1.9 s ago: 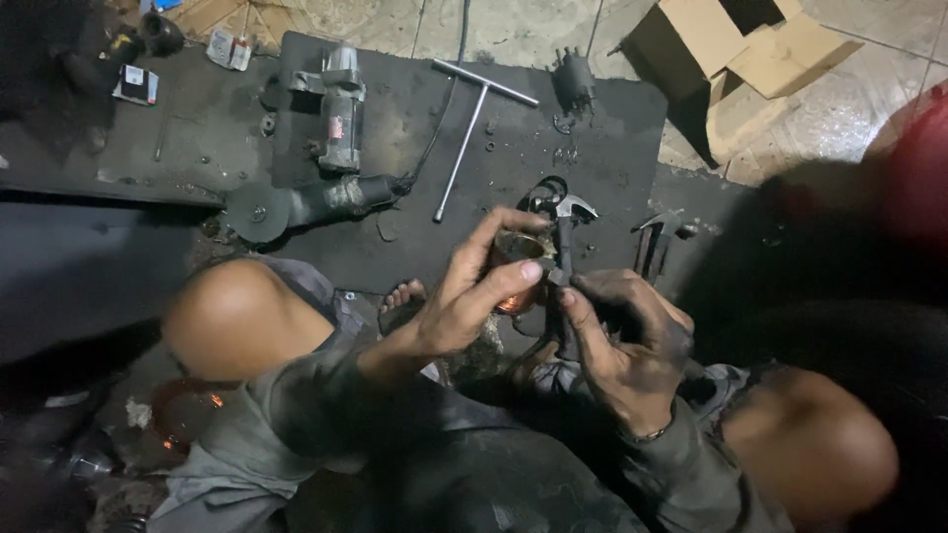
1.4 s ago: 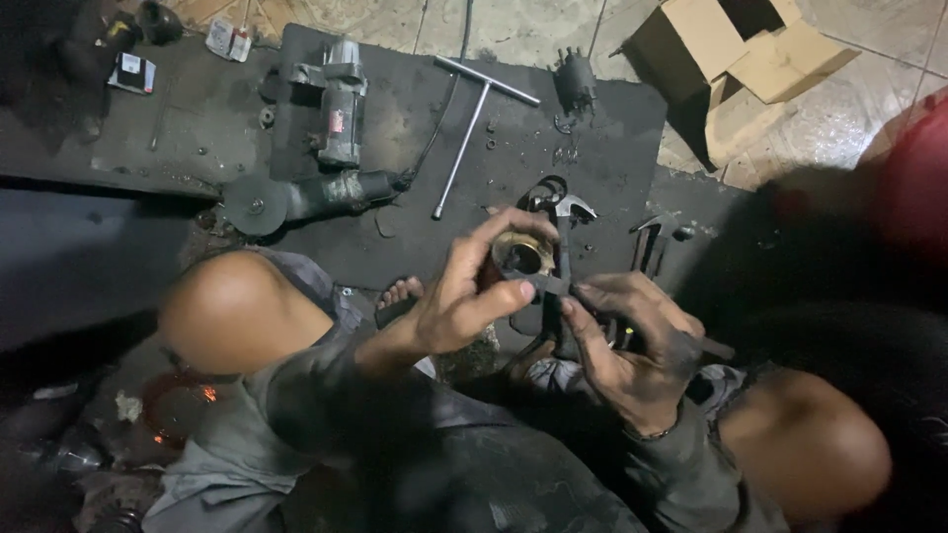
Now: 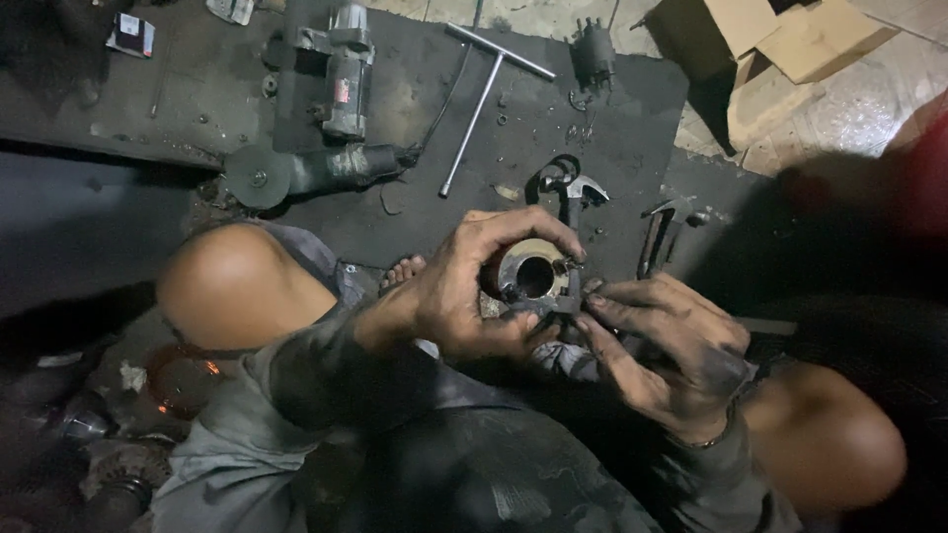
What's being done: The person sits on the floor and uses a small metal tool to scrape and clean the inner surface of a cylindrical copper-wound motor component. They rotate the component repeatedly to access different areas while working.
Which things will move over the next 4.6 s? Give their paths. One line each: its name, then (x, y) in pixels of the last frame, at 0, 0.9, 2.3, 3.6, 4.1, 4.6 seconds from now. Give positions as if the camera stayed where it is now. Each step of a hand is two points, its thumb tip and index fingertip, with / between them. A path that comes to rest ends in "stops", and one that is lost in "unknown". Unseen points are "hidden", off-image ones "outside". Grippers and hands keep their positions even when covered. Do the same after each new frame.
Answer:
copper-wound cylindrical coil: (530, 277) (533, 255) (523, 257) (523, 271) (538, 280) (533, 262)
flat metal scraper blade: (566, 305) (573, 282) (567, 278) (569, 279) (572, 278) (578, 284)
left hand: (535, 327)/(583, 253) (553, 272)/(579, 226) (551, 269)/(573, 237) (540, 226)/(566, 237) (567, 242)/(582, 236) (576, 279)/(577, 216)
right hand: (588, 334)/(583, 310) (579, 292)/(583, 284) (570, 280)/(571, 292) (586, 279)/(583, 276) (575, 287)/(584, 282) (568, 292)/(579, 290)

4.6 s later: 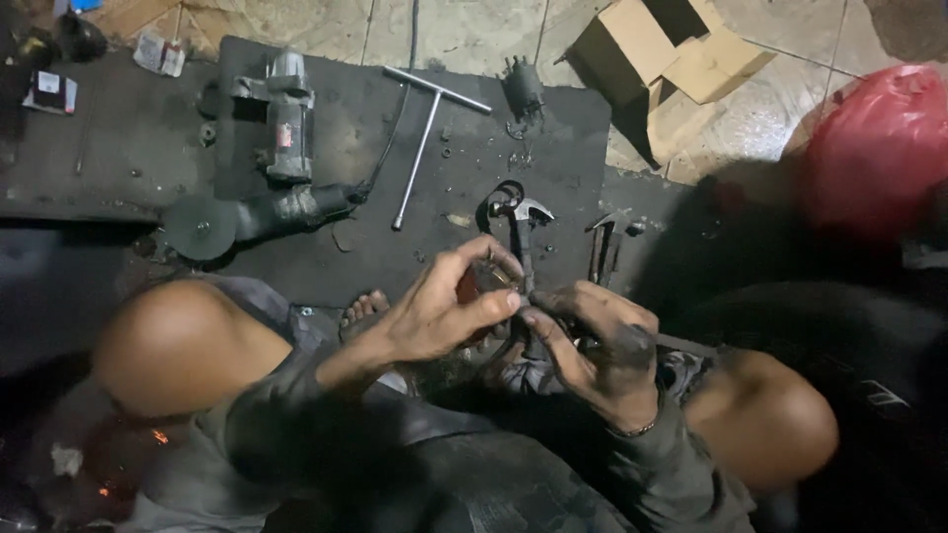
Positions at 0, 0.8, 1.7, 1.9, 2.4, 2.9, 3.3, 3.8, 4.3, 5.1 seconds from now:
copper-wound cylindrical coil: (487, 284) (485, 283) (485, 281) (484, 277) (485, 278) (486, 272) stops
flat metal scraper blade: (530, 301) (569, 319) (567, 320) (564, 318) (529, 299) (530, 288) (529, 286) stops
left hand: (528, 296)/(523, 238) (532, 295)/(530, 269) (529, 289)/(526, 270) (524, 281)/(520, 263) (515, 304)/(521, 245) (514, 296)/(512, 241) (515, 293)/(507, 236) stops
right hand: (522, 309)/(532, 306) (522, 316)/(521, 307) (523, 313)/(521, 309) (523, 308)/(523, 304) (529, 305)/(530, 302) (531, 293)/(531, 297) (534, 288)/(528, 289) stops

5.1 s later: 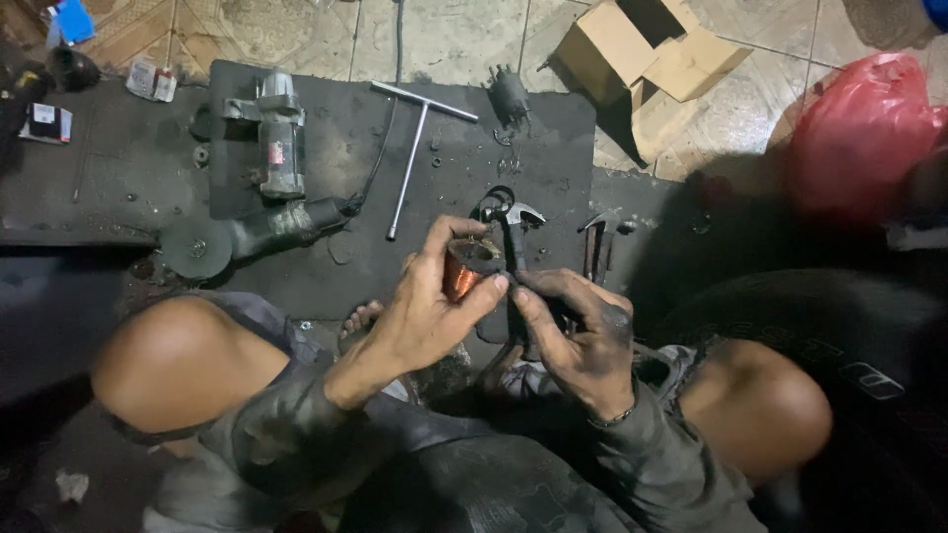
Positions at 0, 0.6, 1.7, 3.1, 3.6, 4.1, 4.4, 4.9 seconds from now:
flat metal scraper blade: (512, 280) (513, 279) (508, 277) hidden hidden (539, 237) (529, 243) (516, 270)

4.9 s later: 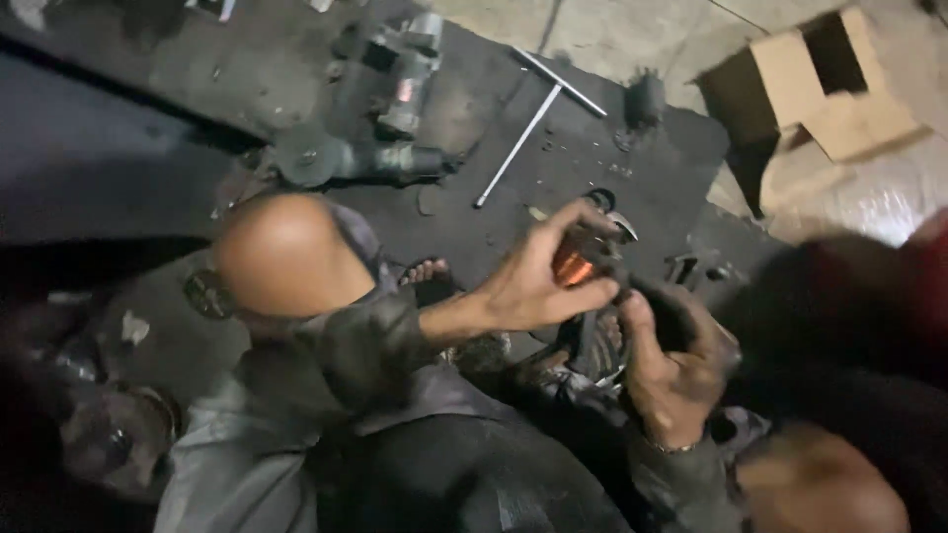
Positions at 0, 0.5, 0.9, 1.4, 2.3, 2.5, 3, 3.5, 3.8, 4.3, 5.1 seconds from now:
copper-wound cylindrical coil: (582, 259) (583, 262) (580, 262) (589, 263) (610, 281) (611, 282) (620, 283) (610, 277) (604, 273) (610, 273) (612, 289)
flat metal scraper blade: (622, 278) (618, 286) (627, 285) (619, 285) (629, 309) (631, 308) (635, 307) (634, 302) (630, 303) (631, 308) (621, 326)
left hand: (609, 290)/(611, 238) (611, 294)/(624, 226) (606, 293)/(616, 232) (614, 298)/(620, 233) (629, 317)/(652, 240) (626, 320)/(650, 241) (628, 320)/(657, 246) (625, 322)/(639, 248) (625, 320)/(637, 246) (626, 320)/(641, 243) (620, 335)/(652, 259)
right hand: (636, 294)/(640, 293) (622, 293)/(624, 295) (633, 293)/(632, 289) (615, 294)/(617, 286) (637, 313)/(620, 313) (637, 318)/(620, 323) (638, 313)/(618, 325) (628, 305)/(622, 306) (627, 311)/(623, 304) (636, 315)/(630, 315) (637, 323)/(622, 329)

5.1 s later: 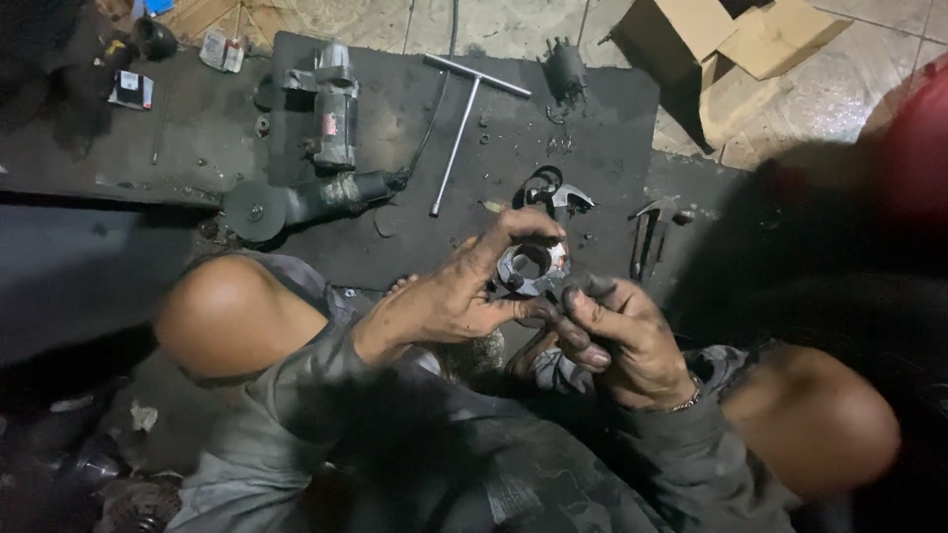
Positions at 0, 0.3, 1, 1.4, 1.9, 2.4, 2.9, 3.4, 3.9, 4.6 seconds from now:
copper-wound cylindrical coil: (530, 268) (537, 271) (505, 256) (500, 272) (500, 274) (496, 271) (498, 271) (501, 252) (480, 244) (491, 267)
flat metal scraper blade: (557, 301) (567, 299) hidden hidden hidden hidden hidden hidden (570, 235) (544, 253)
left hand: (549, 310)/(559, 230) (554, 311)/(564, 232) (524, 283)/(540, 215) (524, 286)/(526, 238) (520, 280)/(515, 231) (519, 284)/(518, 231) (523, 278)/(526, 228) (524, 262)/(526, 226) (476, 190)/(516, 201) (497, 231)/(537, 214)
right hand: (571, 295)/(559, 303) (577, 296)/(567, 317) (581, 273)/(605, 258) (548, 294)/(562, 273) (533, 293)/(536, 297) (545, 287)/(544, 289) (548, 287)/(555, 296) (544, 268)/(555, 276) (590, 270)/(574, 243) (553, 282)/(544, 247)

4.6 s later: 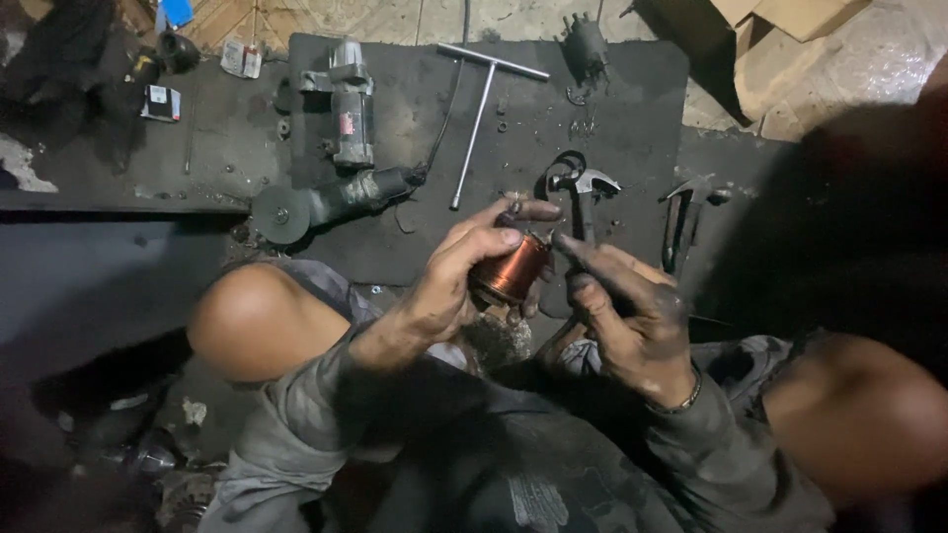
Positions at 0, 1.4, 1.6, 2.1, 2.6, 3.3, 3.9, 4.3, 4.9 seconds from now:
copper-wound cylindrical coil: (511, 268) (539, 285) (536, 286) (540, 292) (539, 296) (543, 301) (534, 277) (549, 293) (537, 299)
flat metal scraper blade: (567, 252) (583, 292) (581, 293) (582, 300) (579, 301) (585, 282) (596, 300) (595, 304) (581, 298)
left hand: (515, 232)/(558, 210) (572, 339)/(587, 254) (571, 337)/(577, 262) (580, 327)/(563, 264) (578, 312)/(548, 258) (586, 303)/(550, 268) (575, 339)/(561, 246) (590, 344)/(595, 261) (582, 308)/(553, 264)
right hand: (577, 282)/(566, 245) (576, 307)/(589, 352) (569, 306)/(585, 351) (582, 303)/(584, 335) (590, 322)/(589, 313) (593, 283)/(589, 288) (588, 310)/(599, 339) (591, 316)/(608, 351) (589, 300)/(585, 311)

